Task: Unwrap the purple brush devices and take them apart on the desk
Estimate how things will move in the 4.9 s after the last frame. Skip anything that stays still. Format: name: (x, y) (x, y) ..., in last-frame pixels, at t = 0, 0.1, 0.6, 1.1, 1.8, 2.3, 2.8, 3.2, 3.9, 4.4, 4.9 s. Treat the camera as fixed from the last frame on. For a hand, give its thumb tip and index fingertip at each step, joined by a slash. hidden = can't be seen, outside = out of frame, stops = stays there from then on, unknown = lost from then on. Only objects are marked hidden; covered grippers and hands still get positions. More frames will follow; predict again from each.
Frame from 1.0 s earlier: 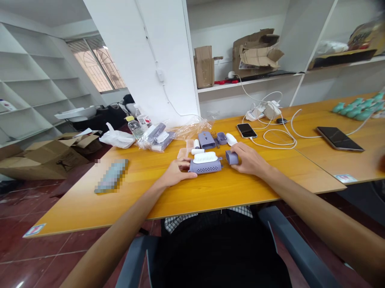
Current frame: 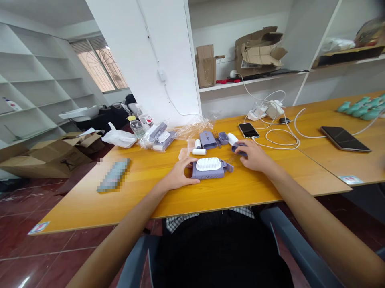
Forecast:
purple brush housing: (208, 172) (208, 172) (208, 174) (210, 181) (220, 193) stops
white oval brush head: (208, 164) (208, 164) (207, 167) (207, 173) (219, 186) stops
purple end cap: (239, 150) (245, 148) (248, 150) (241, 156) (239, 158) stops
small flat purple plate: (228, 166) (228, 166) (228, 166) (228, 166) (228, 166) (228, 166) (228, 166) (228, 166) (228, 166) (212, 166) (210, 165)
metal coil spring: (232, 158) (233, 157) (237, 156) (225, 157) (221, 160) (222, 161) (222, 160) (222, 160) (224, 162) (222, 166) (221, 164)
left hand: (200, 182)/(200, 162) (200, 183)/(199, 163) (200, 187)/(202, 164) (200, 185)/(203, 169) (199, 169)/(202, 172) (204, 164)/(208, 166) (202, 154)/(206, 154) (198, 151)/(199, 151) (209, 173)/(212, 160) (214, 177)/(214, 163) (213, 173)/(211, 164)
right hand: (243, 157)/(236, 155) (245, 154)/(241, 153) (245, 154)/(243, 153) (238, 158)/(234, 151) (235, 161)/(229, 155) (235, 160)/(231, 154) (236, 161)/(231, 154) (236, 161)/(231, 154) (233, 163)/(233, 158) (232, 163)/(230, 162) (232, 162)/(231, 163)

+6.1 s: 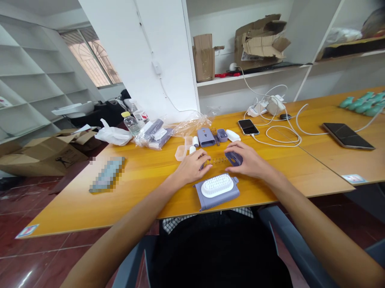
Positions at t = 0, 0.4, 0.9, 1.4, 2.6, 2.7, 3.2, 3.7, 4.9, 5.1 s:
purple end cap: (234, 158) (241, 152) (223, 145) (225, 144) stops
small flat purple plate: (202, 166) (196, 160) (196, 162) (198, 164) (198, 163) (198, 163) (198, 163) (198, 166) (196, 160) (195, 157)
metal coil spring: (218, 160) (216, 160) (215, 158) (215, 163) (213, 162) (213, 162) (213, 162) (205, 164) (203, 159) (203, 158)
left hand: (210, 165)/(211, 162) (199, 160)/(202, 159) (202, 164)/(204, 158) (206, 167)/(207, 159) (183, 186)/(184, 172) (184, 186)/(185, 171) (189, 180)/(193, 162) (204, 176)/(202, 160) (201, 168)/(199, 156) (199, 163)/(198, 156)
right hand: (226, 168)/(223, 154) (234, 161)/(236, 147) (230, 152)/(234, 153) (230, 150)/(232, 144) (235, 174)/(233, 158) (234, 174)/(233, 158) (221, 162)/(215, 154) (203, 170)/(201, 165) (203, 164)/(201, 160) (203, 162)/(202, 159)

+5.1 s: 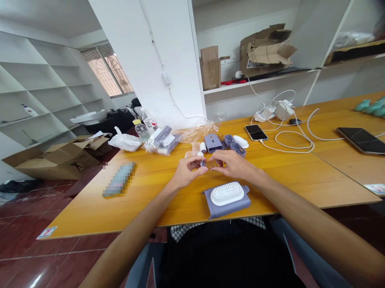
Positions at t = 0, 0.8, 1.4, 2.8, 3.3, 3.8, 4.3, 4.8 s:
purple brush housing: (228, 201) (228, 201) (228, 201) (228, 201) (228, 201) (221, 193) (217, 175) (217, 175)
white oval brush head: (227, 193) (227, 193) (227, 193) (227, 193) (227, 193) (221, 185) (216, 168) (216, 168)
small flat purple plate: (203, 163) (208, 170) (207, 170) (213, 165) (222, 162) (227, 155) stops
metal coil spring: (212, 164) hidden hidden hidden hidden hidden (251, 167) (251, 167)
left hand: (208, 169)/(207, 162) (213, 179)/(211, 166) (212, 179)/(210, 170) (214, 176)/(211, 160) (204, 169)/(206, 167) (217, 207)/(223, 181) (200, 191)/(200, 167) unknown
right hand: (212, 168)/(210, 165) (223, 157)/(222, 148) (226, 159)/(222, 159) (214, 172)/(205, 165) (225, 166)/(223, 166) (231, 160)/(231, 162) (239, 168)/(239, 170) (236, 185)/(234, 170)

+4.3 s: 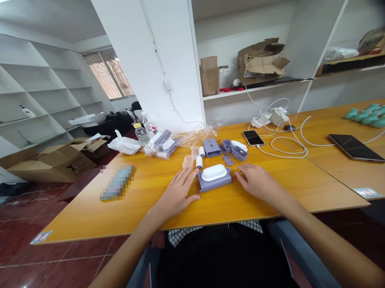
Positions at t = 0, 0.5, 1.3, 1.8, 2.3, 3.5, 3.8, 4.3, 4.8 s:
white oval brush head: (214, 172) (214, 172) (214, 172) (214, 172) (214, 172) (218, 179) stops
right hand: (236, 172)/(237, 175) (234, 189)/(232, 174) (233, 190)/(231, 174) (233, 190)/(231, 174) (234, 190)/(232, 174) (218, 187)/(213, 173) (219, 185)/(213, 173) stops

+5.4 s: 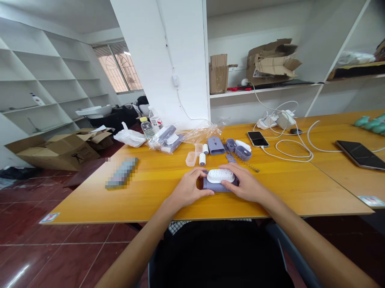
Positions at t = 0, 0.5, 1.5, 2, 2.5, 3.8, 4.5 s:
left hand: (214, 194)/(207, 180) (215, 193)/(210, 181) (216, 192)/(213, 173) (216, 191)/(212, 170) stops
right hand: (222, 182)/(217, 169) (223, 180)/(218, 168) (225, 176)/(222, 166) (226, 172)/(224, 170) (227, 174)/(223, 177) (229, 173)/(225, 166) (226, 174)/(224, 166)

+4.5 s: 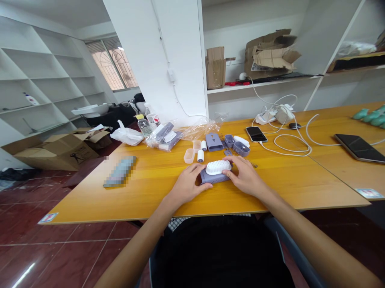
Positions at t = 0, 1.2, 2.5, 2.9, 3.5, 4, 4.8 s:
purple brush housing: (216, 174) (218, 176) (216, 175) (216, 164) (219, 160) stops
white oval brush head: (218, 167) (220, 169) (246, 153) (261, 154) (255, 151) stops
left hand: (212, 186)/(209, 167) (213, 186)/(211, 168) (217, 190)/(219, 175) (223, 176)/(220, 164) (200, 181)/(199, 166) (185, 185)/(184, 173) (185, 186)/(185, 173)
right hand: (225, 170)/(222, 162) (229, 166)/(224, 169) (255, 152)/(252, 153) (268, 153)/(262, 153) (258, 161)/(254, 156) (258, 177)/(258, 165) (257, 177)/(258, 165)

